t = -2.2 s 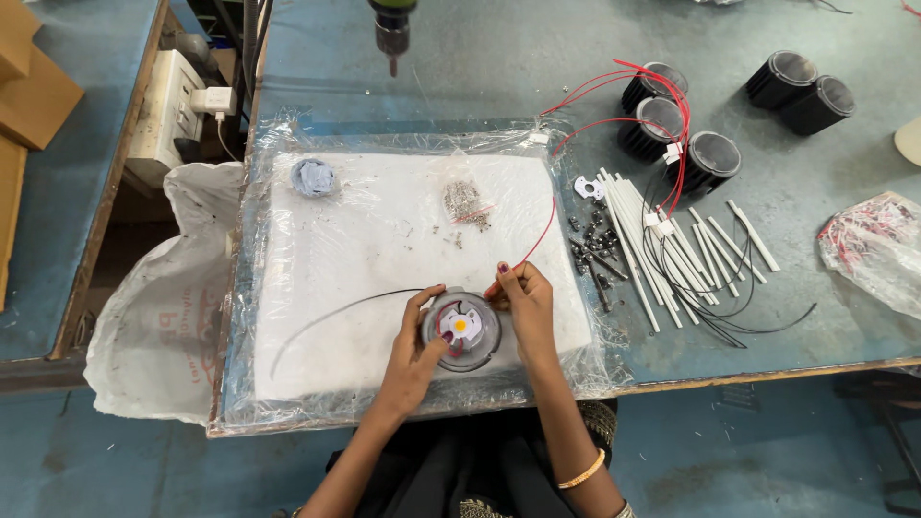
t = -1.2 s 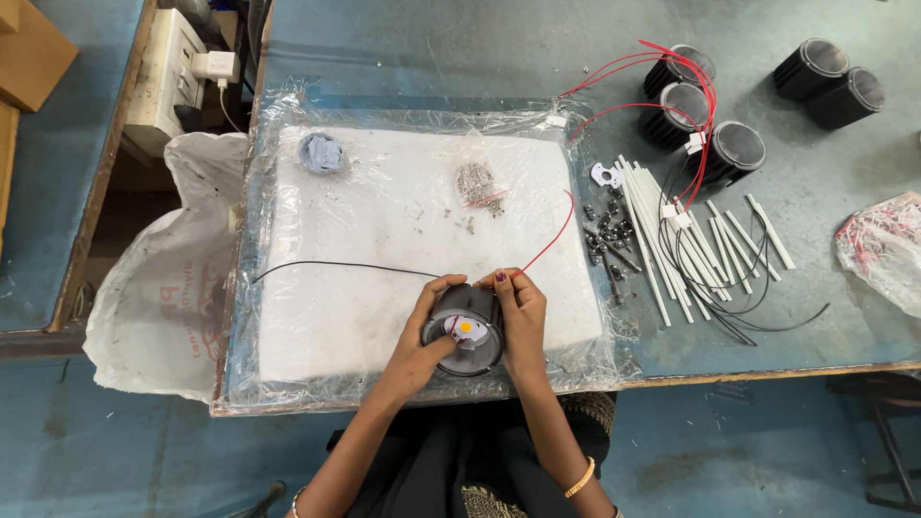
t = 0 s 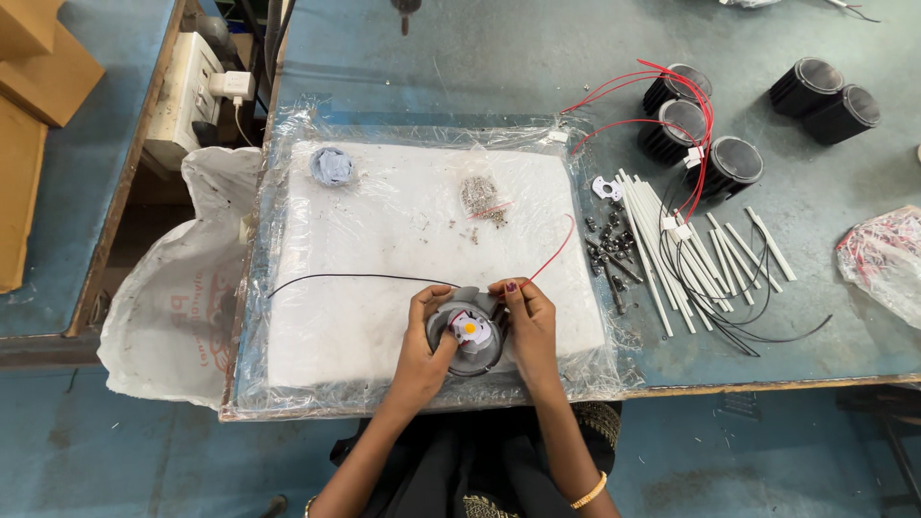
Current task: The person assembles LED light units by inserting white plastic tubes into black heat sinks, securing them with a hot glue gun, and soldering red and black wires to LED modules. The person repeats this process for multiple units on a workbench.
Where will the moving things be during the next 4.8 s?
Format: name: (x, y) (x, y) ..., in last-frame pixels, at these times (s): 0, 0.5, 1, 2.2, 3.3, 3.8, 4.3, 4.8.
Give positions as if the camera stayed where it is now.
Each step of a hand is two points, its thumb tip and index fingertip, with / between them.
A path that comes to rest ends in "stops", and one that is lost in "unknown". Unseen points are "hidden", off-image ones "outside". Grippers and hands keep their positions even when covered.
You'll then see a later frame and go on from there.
black finned heat sink with LED and wires: (466, 331) (467, 334) (469, 338) (479, 344) (484, 300) (489, 303) (485, 314) (488, 319)
left hand: (451, 333)/(446, 290) (449, 334)/(453, 291) (452, 327)/(455, 296) (479, 349)/(456, 313) (490, 299)/(503, 313) (496, 303)/(511, 292) (498, 267)/(508, 257) (509, 239)/(527, 229)

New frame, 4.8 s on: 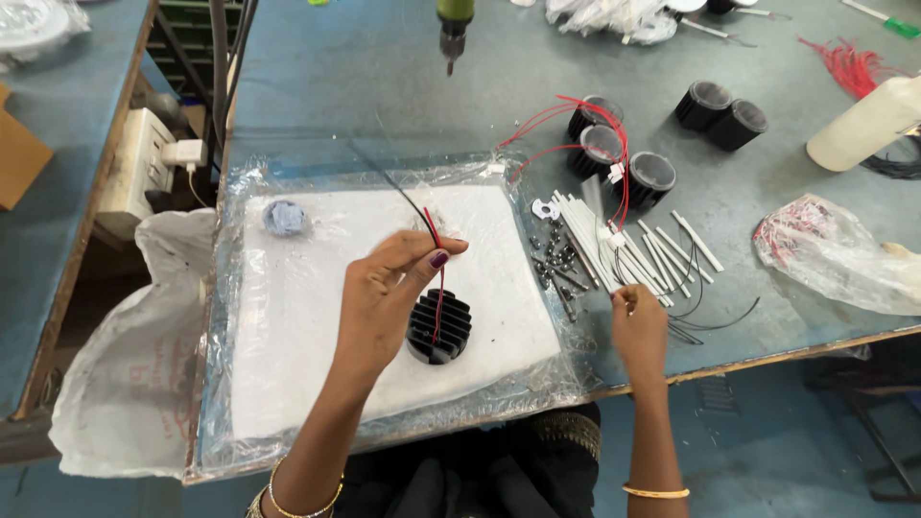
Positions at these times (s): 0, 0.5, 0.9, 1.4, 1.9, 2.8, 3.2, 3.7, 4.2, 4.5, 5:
long white plastic tube: (602, 237) (705, 68) (616, 29) (606, 28) (613, 12) (582, 20) (597, 62) (634, 100) (556, 174) (564, 196) (475, 266)
left hand: (442, 254)/(458, 243) (473, 252)/(503, 254) (470, 260)/(500, 263) (475, 264)/(504, 269) (473, 261)/(502, 267) (462, 263)/(495, 267) (461, 261)/(489, 260) (486, 279)/(453, 221) (453, 317)/(456, 306) (451, 341)/(450, 331) (446, 374)/(403, 266)
right hand: (614, 291)/(619, 291) (594, 145)/(593, 132) (570, 88)/(561, 88) (563, 91)/(553, 93) (565, 91)/(554, 91) (571, 100)/(543, 99) (526, 184)/(516, 165) (503, 239)/(500, 218) (463, 299)/(455, 288) (464, 297)/(455, 282) (443, 331)/(437, 325)

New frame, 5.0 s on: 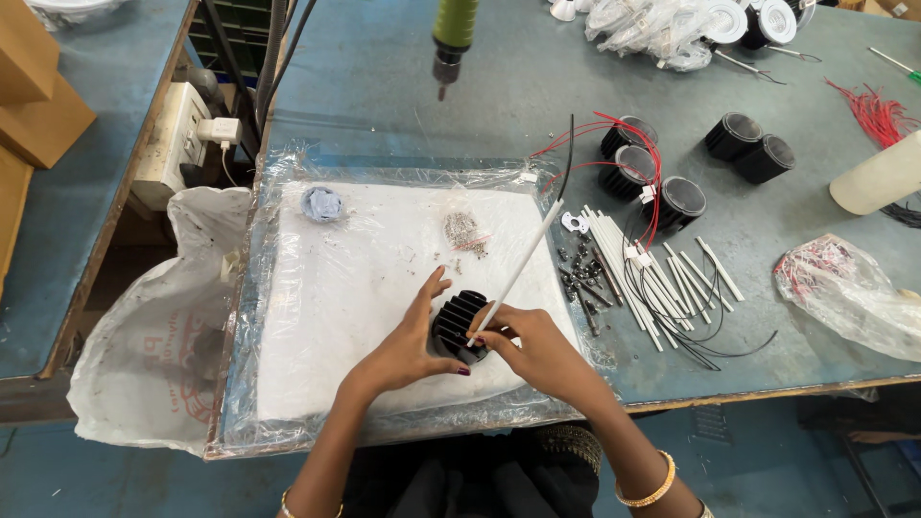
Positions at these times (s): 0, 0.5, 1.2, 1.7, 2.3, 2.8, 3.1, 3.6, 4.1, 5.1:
black finned heat sink with LED and wires: (463, 327) (467, 345) stops
long white plastic tube: (515, 273) (610, 406) (601, 395) (591, 425) (594, 408) (580, 401) (580, 421) (592, 378) (568, 411) (580, 372)
left hand: (473, 377)/(439, 265) (496, 390)/(461, 307) (493, 391)/(455, 315) (491, 389)/(456, 316) stops
right hand: (478, 335)/(471, 328) (511, 379)/(509, 367) (508, 385)/(505, 376) (505, 394)/(500, 382) (502, 384)/(503, 379) (496, 377)/(501, 377) (507, 385)/(499, 373) (497, 373)/(502, 375) (494, 378)/(496, 374) (496, 378)/(501, 367)

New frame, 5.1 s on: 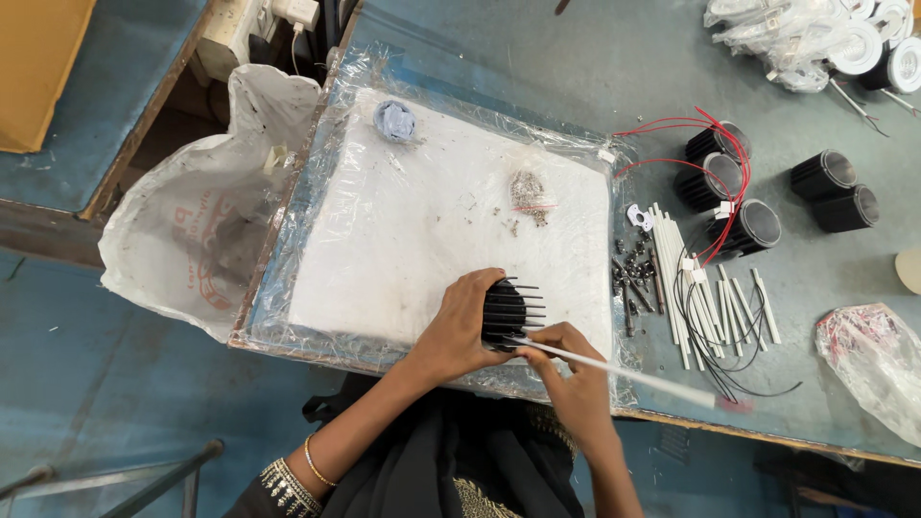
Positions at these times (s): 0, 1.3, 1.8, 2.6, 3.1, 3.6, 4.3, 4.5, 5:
black finned heat sink with LED and wires: (505, 315) (532, 348) (521, 355) (511, 354) (501, 354) (491, 353) (477, 345) (437, 330) (440, 326)
long white plastic tube: (614, 370) hidden hidden hidden (557, 280) (538, 282) (556, 298) (543, 289) (537, 292)
left hand: (520, 354)/(502, 273) (518, 339)/(526, 294) (514, 341)/(523, 303) (502, 338)/(514, 299) (491, 346)/(502, 301) (486, 332)/(495, 302) (451, 331)/(457, 327) (418, 324)/(428, 317) (428, 335)/(436, 319)
right hand: (527, 350)/(533, 341) (573, 349)/(549, 316) (546, 367)/(542, 324) (534, 375)/(536, 320) (508, 384)/(519, 322) (575, 295)/(530, 269) (586, 281)/(559, 260) (620, 288)/(597, 272) (616, 303)/(612, 286)

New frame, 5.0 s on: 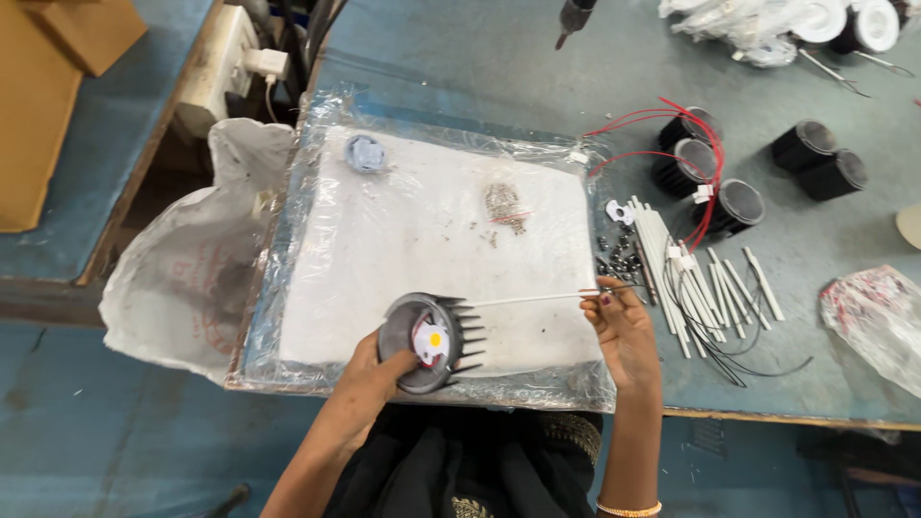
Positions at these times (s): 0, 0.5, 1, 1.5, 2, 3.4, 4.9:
black finned heat sink with LED and wires: (429, 342) (473, 392) (482, 408) (477, 396) (485, 390) (441, 347) (482, 307)
long white plastic tube: (527, 298) (570, 316) (583, 329) (585, 326) (595, 323) (492, 407) (511, 370)
left hand: (417, 353)/(425, 336) (454, 397)/(471, 344) (468, 416)/(493, 359) (455, 380)/(473, 351) (461, 377)/(484, 344) (441, 344)/(465, 336) (489, 351)/(493, 299)
right hand: (605, 298)/(600, 282) (627, 278)/(635, 267) (642, 284)/(650, 275) (649, 294)/(656, 285) (661, 286)/(687, 282) (428, 400)/(475, 322) (610, 271)/(607, 259)

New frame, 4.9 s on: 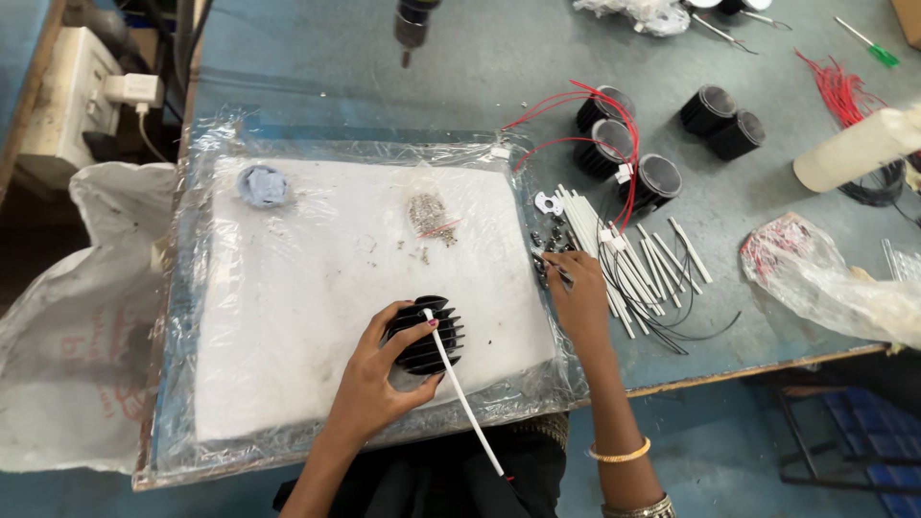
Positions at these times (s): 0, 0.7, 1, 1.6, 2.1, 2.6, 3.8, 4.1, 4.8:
green electric screwdriver: (413, 17) (413, 17) (413, 17) (413, 17) (413, 17) (413, 17) (413, 17) (413, 17) (554, 181)
small black screw fastener: hidden (567, 268) (544, 255) (433, 303) (436, 305) (438, 305) (434, 301) (432, 302) (442, 302)
left hand: (438, 380)/(433, 325) (448, 377)/(443, 329) (452, 374)/(442, 329) (452, 375)/(443, 327) (453, 374)/(444, 325) (453, 373)/(444, 326) (428, 314)/(435, 298) stops
right hand: (549, 269)/(544, 257) (550, 272)/(553, 267) (544, 263)/(546, 256) (445, 310)/(441, 300) (448, 312)/(441, 302) (459, 308)/(444, 299) (453, 306)/(447, 282) outside (591, 205)/(520, 201)

